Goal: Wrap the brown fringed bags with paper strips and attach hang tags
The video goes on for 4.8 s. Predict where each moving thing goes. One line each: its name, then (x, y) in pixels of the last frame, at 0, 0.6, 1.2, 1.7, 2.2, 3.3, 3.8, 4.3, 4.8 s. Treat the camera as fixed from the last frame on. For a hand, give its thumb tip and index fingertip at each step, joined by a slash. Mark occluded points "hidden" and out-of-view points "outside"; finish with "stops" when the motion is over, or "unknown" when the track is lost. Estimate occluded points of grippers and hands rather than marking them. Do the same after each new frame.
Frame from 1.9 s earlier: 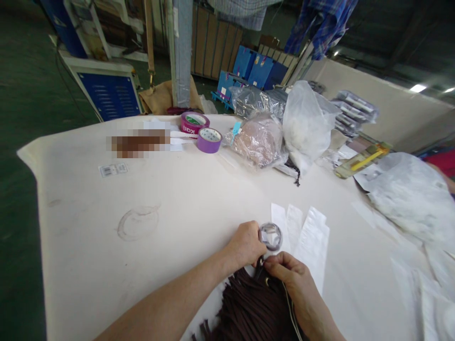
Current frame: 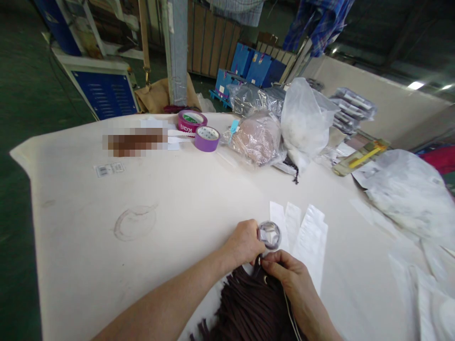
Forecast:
brown fringed bag: (252, 309) (254, 309) (252, 309) (252, 310) (252, 312) (252, 313) (252, 317) (254, 321) (262, 322)
left hand: (257, 250)/(262, 241) (258, 251)/(262, 241) (256, 261)/(262, 245) (257, 261)/(263, 244) (254, 258)/(263, 244) (252, 263)/(257, 265) (253, 261)/(255, 263) (272, 257)/(264, 261) (266, 260)/(265, 257)
right hand: (263, 261)/(266, 266) (263, 256)/(267, 268) (262, 256)/(267, 268) (265, 264)/(267, 268) (262, 261)/(267, 265) (266, 262)/(267, 268) (266, 265)/(261, 272) (270, 270)/(267, 276) (279, 280)/(275, 292)

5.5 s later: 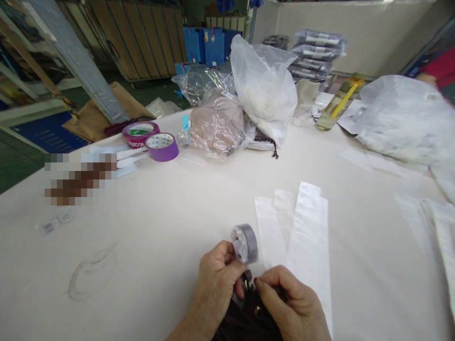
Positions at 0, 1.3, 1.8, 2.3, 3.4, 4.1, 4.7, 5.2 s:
brown fringed bag: (249, 322) (254, 338) (267, 339) (267, 340) (271, 339) (268, 338) (271, 340) (273, 337)
left hand: (246, 259)/(246, 259) (243, 269)/(247, 265) (231, 293)/(237, 297) (240, 286)/(241, 290) (242, 291)/(240, 295) (235, 285)/(236, 288) (232, 283)/(240, 273) (219, 268)/(226, 276)
right hand: (258, 280)/(263, 300) (246, 303)/(242, 286) (245, 301)/(241, 288) (248, 299)/(247, 284) (246, 285)/(257, 281) (247, 290)/(236, 275) (250, 285)/(248, 292) (279, 329)/(276, 298)

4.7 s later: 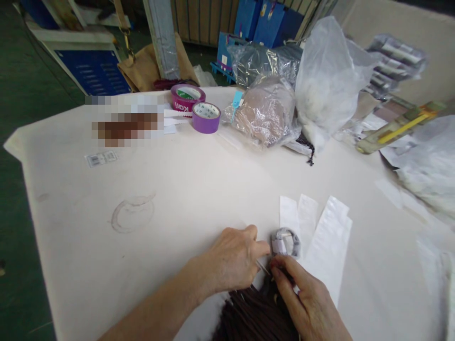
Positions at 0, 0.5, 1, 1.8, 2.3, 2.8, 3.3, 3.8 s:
brown fringed bag: (256, 316) (258, 315) (268, 321) (268, 321) (268, 321) (268, 321) outside outside
hang tag with string: hidden outside outside outside (258, 305) (251, 301) (238, 286) (193, 250)
left hand: (254, 262)/(262, 257) (245, 246)/(250, 255) (253, 263)/(258, 270) (261, 245)/(261, 252) (259, 285)/(249, 275) outside (249, 314)/(248, 273) (192, 232)/(198, 217)
right hand: (275, 269)/(269, 274) (299, 313)/(294, 287) unknown

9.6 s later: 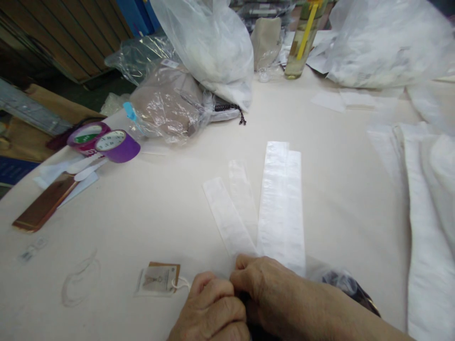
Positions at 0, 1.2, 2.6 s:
brown fringed bag: (284, 324) outside outside
right hand: (247, 297)/(244, 313) outside outside

